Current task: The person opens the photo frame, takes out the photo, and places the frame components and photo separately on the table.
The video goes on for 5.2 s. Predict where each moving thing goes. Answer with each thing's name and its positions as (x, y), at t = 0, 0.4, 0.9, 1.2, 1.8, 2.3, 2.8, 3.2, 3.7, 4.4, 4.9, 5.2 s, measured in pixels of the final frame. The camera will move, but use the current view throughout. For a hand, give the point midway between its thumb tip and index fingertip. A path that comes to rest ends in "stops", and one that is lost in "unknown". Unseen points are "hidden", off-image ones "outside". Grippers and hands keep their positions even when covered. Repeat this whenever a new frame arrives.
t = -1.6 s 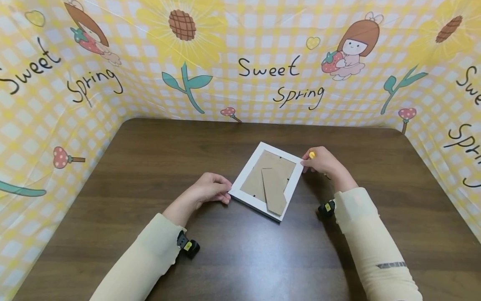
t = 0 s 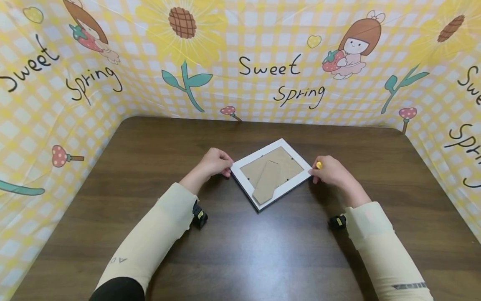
yellow-handled screwdriver: (319, 166) (319, 169) (319, 174) (320, 170) (316, 144) (305, 149) (306, 154) (308, 160) (311, 165) (317, 151) (313, 150) (302, 149)
left hand: (225, 164) (226, 160) (226, 155) (224, 155) (227, 172) (230, 176) (229, 175) (229, 173) (230, 171) (230, 173) stops
right hand: (303, 172) (303, 176) (302, 180) (301, 176) (298, 151) (290, 157) (292, 162) (295, 169) (298, 172) (293, 152) (303, 126) (318, 133)

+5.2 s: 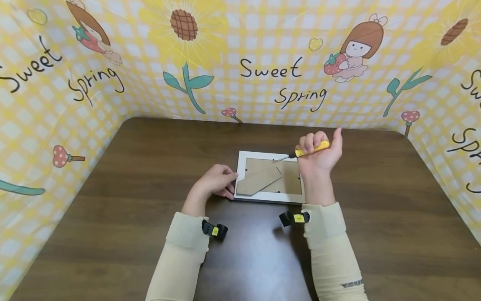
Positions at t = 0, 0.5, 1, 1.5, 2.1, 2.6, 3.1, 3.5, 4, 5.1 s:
yellow-handled screwdriver: (302, 152) (280, 162) (275, 164) (273, 167) (271, 165) (262, 160) (254, 156) (244, 149) (260, 154) (327, 152)
right hand: (319, 136) (292, 149) (286, 153) (283, 157) (282, 156) (270, 147) (253, 140) (237, 135) (263, 137) (321, 130)

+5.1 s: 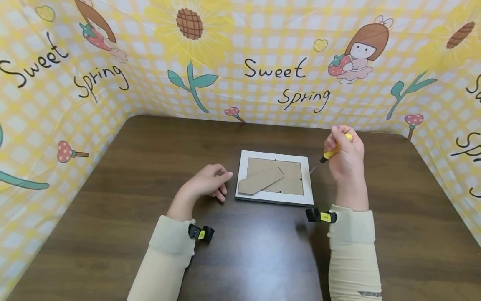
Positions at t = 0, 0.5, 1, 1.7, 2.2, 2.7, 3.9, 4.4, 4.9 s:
yellow-handled screwdriver: (330, 153) (339, 156) (328, 159) (318, 156) (318, 155) (319, 157) (324, 167) (326, 172) (327, 176)
left hand: (224, 176) (225, 185) (227, 187) (229, 187) (228, 185) (229, 184) (228, 173) (228, 169) (229, 165)
right hand: (325, 131) (312, 146) (302, 155) (296, 160) (298, 161) (300, 164) (306, 175) (309, 180) (309, 184)

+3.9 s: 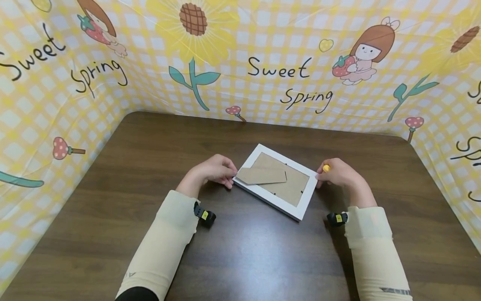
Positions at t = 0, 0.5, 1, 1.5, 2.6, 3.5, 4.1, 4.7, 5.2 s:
yellow-handled screwdriver: (326, 168) (328, 174) (329, 177) (326, 182) (320, 185) (319, 157) (303, 162) (307, 166) (307, 167)
left hand: (229, 173) (229, 169) (230, 165) (231, 159) (235, 157) (234, 177) (239, 178) (241, 175) (241, 175)
right hand: (308, 176) (310, 181) (311, 186) (309, 192) (303, 196) (296, 163) (285, 168) (290, 173) (291, 176)

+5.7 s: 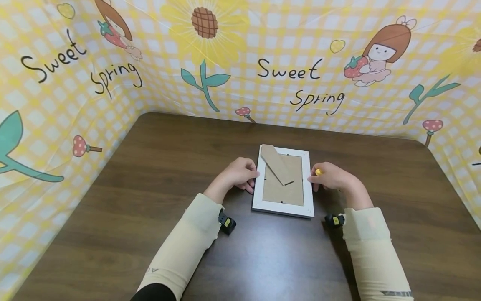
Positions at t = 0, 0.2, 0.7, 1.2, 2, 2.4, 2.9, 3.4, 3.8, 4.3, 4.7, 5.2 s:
yellow-handled screwdriver: (319, 172) (319, 173) (339, 165) (303, 162) (294, 170) (294, 170) (293, 172) (290, 174) (287, 170) (283, 166) (272, 162) (267, 162)
right hand: (301, 180) (302, 180) (315, 144) (315, 143) (306, 156) (305, 158) (303, 162) (301, 163) (297, 157) (284, 150) (267, 149) (260, 149)

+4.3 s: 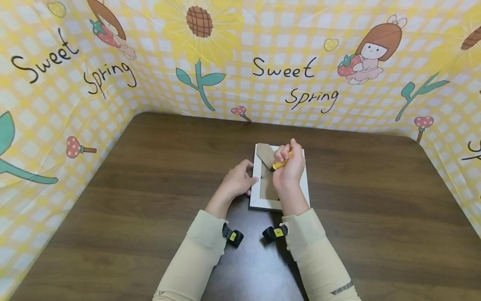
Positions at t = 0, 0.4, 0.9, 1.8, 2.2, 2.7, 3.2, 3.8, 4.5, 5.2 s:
yellow-handled screwdriver: (279, 164) (268, 161) (264, 160) (321, 160) (332, 157) (316, 151) (313, 147) (317, 147) (332, 159) (331, 170)
left hand: (248, 172) (247, 172) (247, 172) (240, 180) (244, 190) (244, 193) (244, 193) (242, 185) (239, 179) (237, 168)
right hand: (280, 148) (263, 147) (256, 147) (311, 136) (305, 137) (293, 150) (294, 152) (301, 154) (313, 164) (315, 176)

